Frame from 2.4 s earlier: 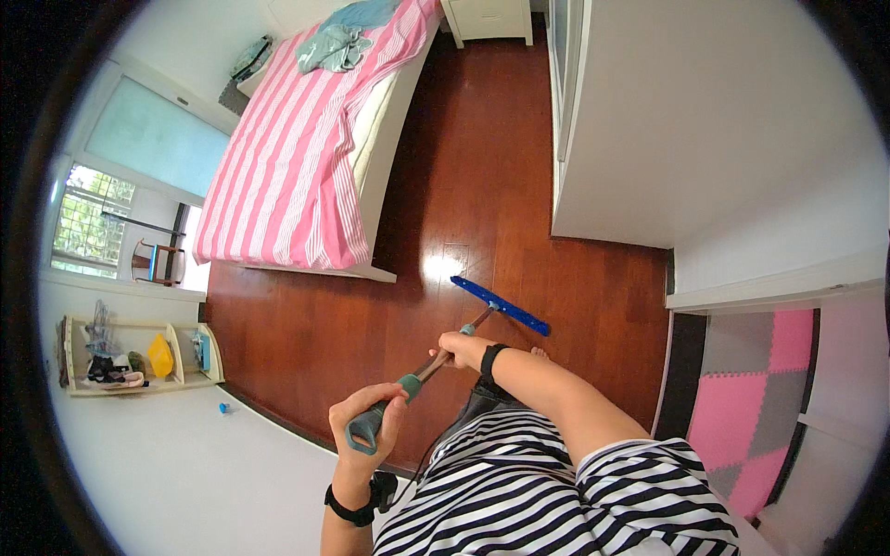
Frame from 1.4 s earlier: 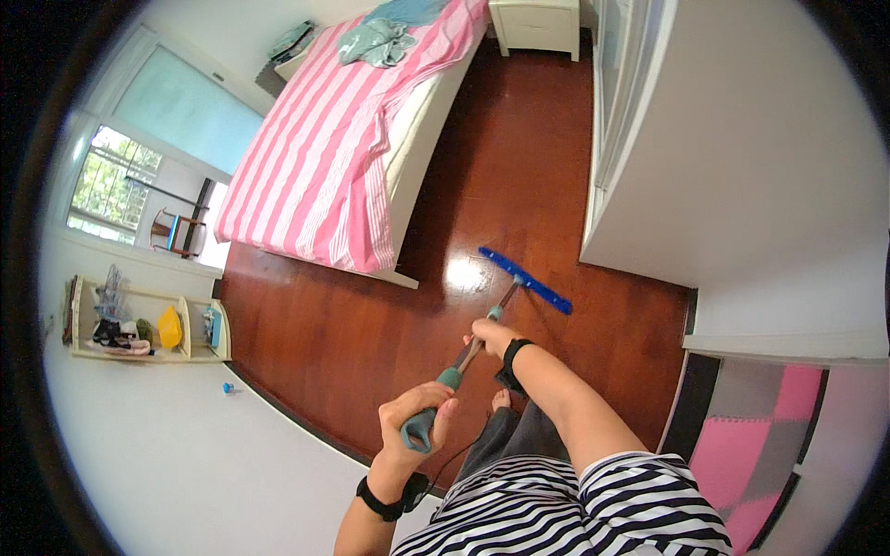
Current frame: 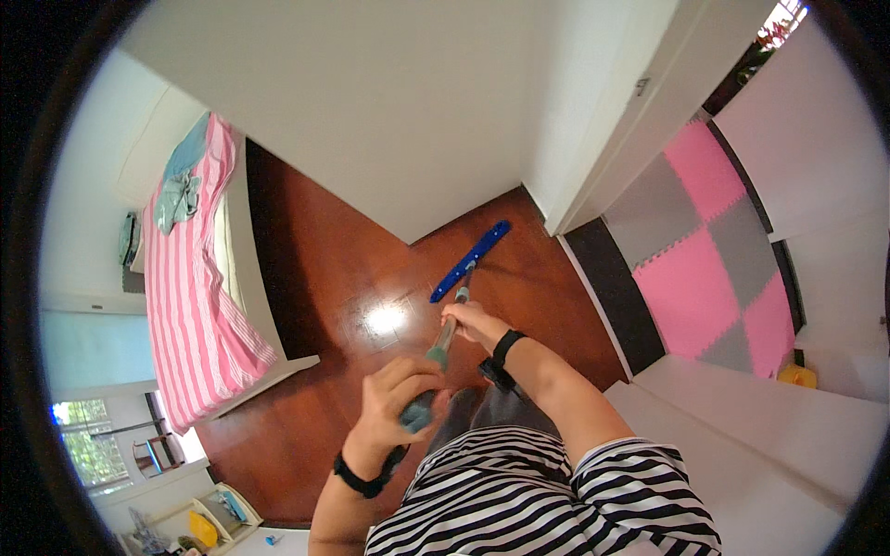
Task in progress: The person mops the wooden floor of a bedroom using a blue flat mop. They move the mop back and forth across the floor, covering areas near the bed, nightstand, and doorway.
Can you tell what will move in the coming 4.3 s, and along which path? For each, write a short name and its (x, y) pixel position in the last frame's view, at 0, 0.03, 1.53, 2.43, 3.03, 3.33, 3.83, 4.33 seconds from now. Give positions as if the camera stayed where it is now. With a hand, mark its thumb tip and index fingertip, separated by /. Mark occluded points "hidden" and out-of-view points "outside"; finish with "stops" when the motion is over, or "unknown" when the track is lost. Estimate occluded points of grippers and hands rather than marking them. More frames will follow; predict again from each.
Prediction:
blue flat mop with long handle: (462, 295) (469, 295) (594, 287) (634, 277) (663, 323) (653, 331) (579, 364) (492, 394)
left hand: (440, 396)/(436, 388) (441, 398)/(438, 387) (544, 335)/(552, 330) (589, 340)/(591, 337) (619, 363)/(632, 357) (610, 371)/(625, 367) (498, 417)/(514, 414) (394, 460)/(409, 457)
right hand: (440, 308)/(443, 312) (444, 311)/(447, 315) (551, 296)/(549, 298) (579, 283)/(577, 287) (608, 325)/(604, 327) (601, 329)/(599, 328) (544, 349)/(542, 350) (469, 359)/(470, 364)

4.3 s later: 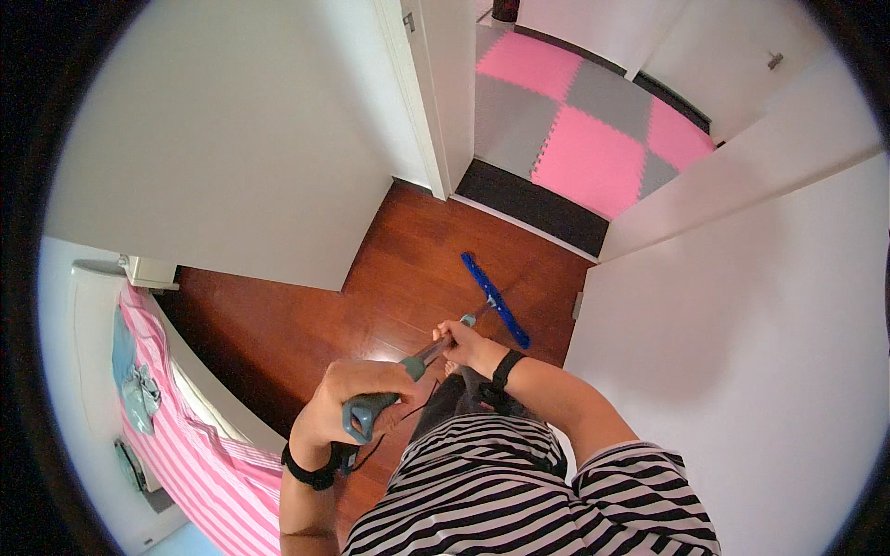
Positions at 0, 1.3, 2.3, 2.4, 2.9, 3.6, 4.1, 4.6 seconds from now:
blue flat mop with long handle: (467, 321) (433, 292) (413, 269) (412, 274) (356, 409) (345, 487) (379, 395) (487, 338)
left hand: (407, 411)/(414, 393) (386, 393)/(386, 385) (440, 371)/(430, 361) (437, 368)/(433, 361) (364, 522)/(360, 518) outside (373, 519)/(373, 517) (483, 454)/(480, 453)
right hand: (440, 324)/(443, 327) (416, 327)/(417, 327) (423, 286)/(430, 287) (427, 285)/(431, 288) (384, 404)/(387, 405) (353, 490)/(356, 489) (373, 402)/(377, 397) (477, 334)/(478, 335)

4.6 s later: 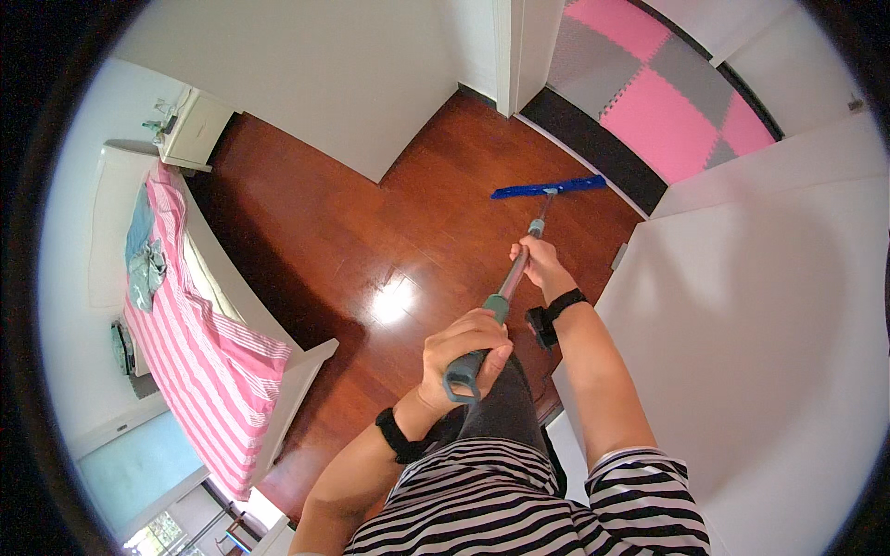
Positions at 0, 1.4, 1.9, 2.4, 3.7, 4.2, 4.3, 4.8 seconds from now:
blue flat mop with long handle: (535, 228) (379, 397) (531, 297) (570, 293) (481, 427) (575, 362) (579, 356) (492, 375)
left hand: (507, 347)/(504, 344) (307, 518)/(309, 512) (447, 430)/(449, 427) (529, 435)/(527, 435) (387, 532)/(385, 531) (521, 480)/(528, 484) (527, 477)/(535, 481) (414, 489)/(418, 489)
right hand: (518, 238)/(519, 240) (369, 382)/(373, 383) (501, 301)/(504, 293) (548, 292)/(547, 292) (475, 372)/(476, 383) (568, 329)/(570, 343) (571, 326)/(573, 339) (489, 349)/(492, 354)

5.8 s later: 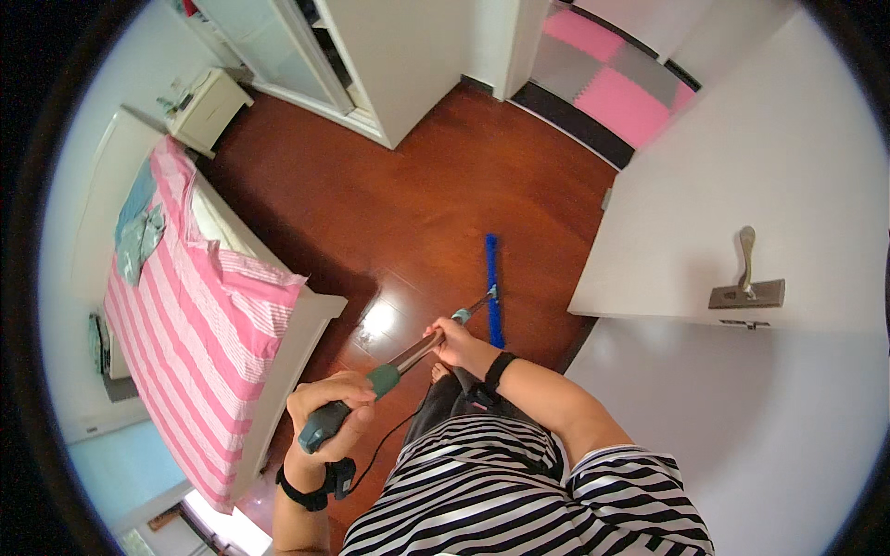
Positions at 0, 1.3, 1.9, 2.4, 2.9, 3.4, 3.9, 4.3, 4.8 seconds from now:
blue flat mop with long handle: (460, 317) (461, 369) (517, 415) (599, 379) (589, 386) (539, 430) (474, 457) (497, 399) (505, 337)
left hand: (374, 411)/(375, 405) (388, 455)/(398, 456) (508, 479)/(520, 482) (564, 491)/(584, 489) (537, 512)/(564, 507) (492, 535)/(505, 537) (406, 527)/(417, 524) (439, 500)/(449, 499) (455, 420)/(462, 419)
right hand: (433, 324)/(438, 325) (444, 345)/(443, 348) (518, 375)/(515, 379) (567, 362)/(568, 367) (554, 379)/(552, 381) (514, 406)/(515, 408) (445, 424)/(455, 430) (494, 369)/(492, 377) (499, 329)/(501, 333)

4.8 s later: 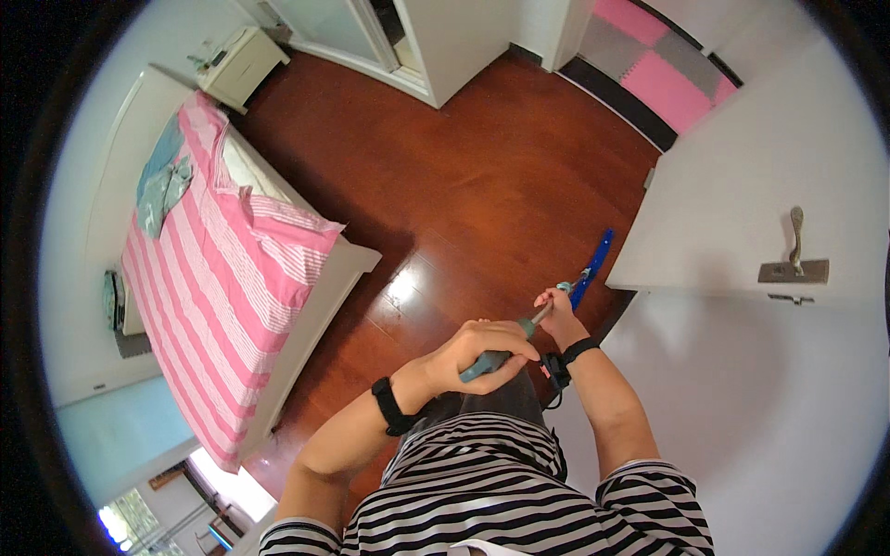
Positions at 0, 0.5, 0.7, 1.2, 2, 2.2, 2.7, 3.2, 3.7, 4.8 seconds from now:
blue flat mop with long handle: (563, 289) (434, 317) (394, 355) (385, 341) (414, 209) (381, 233) (343, 338) (368, 259) (371, 272) (290, 443)
left hand: (522, 364)/(531, 362) (351, 413)/(356, 406) (307, 446)/(311, 437) (328, 447)/(308, 417) (353, 268)/(355, 258) (326, 319)/(325, 310) (260, 424)/(258, 416) (316, 351)/(302, 325) (323, 354)/(322, 353) (244, 535)/(251, 536)
right hand: (546, 289)/(549, 292) (432, 321)/(431, 324) (400, 356)/(398, 358) (407, 328)/(409, 329) (438, 226)/(441, 229) (408, 259)/(410, 261) (368, 370)/(371, 372) (399, 275)/(401, 275) (415, 275)/(415, 274) (308, 450)/(312, 450)

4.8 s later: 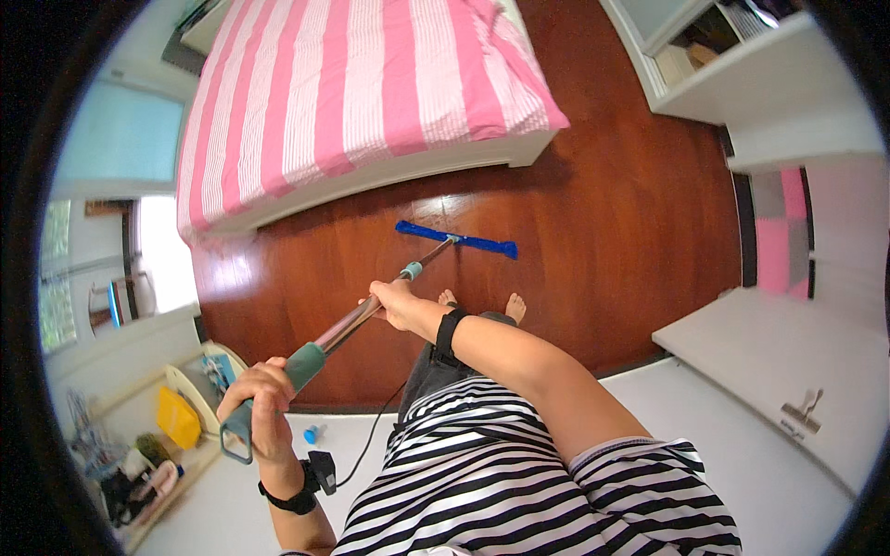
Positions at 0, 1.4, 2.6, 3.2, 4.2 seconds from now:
blue flat mop with long handle: (412, 271) (514, 302) (609, 322) (625, 350) (485, 374)
left hand: (264, 391)/(275, 396) (420, 386)/(415, 391) (542, 388)/(537, 392) (579, 416)/(573, 420) (398, 470)/(385, 463)
right hand: (371, 286)/(374, 289) (472, 283)/(469, 289) (553, 294)/(563, 293) (584, 318)/(576, 322) (447, 308)/(446, 311)

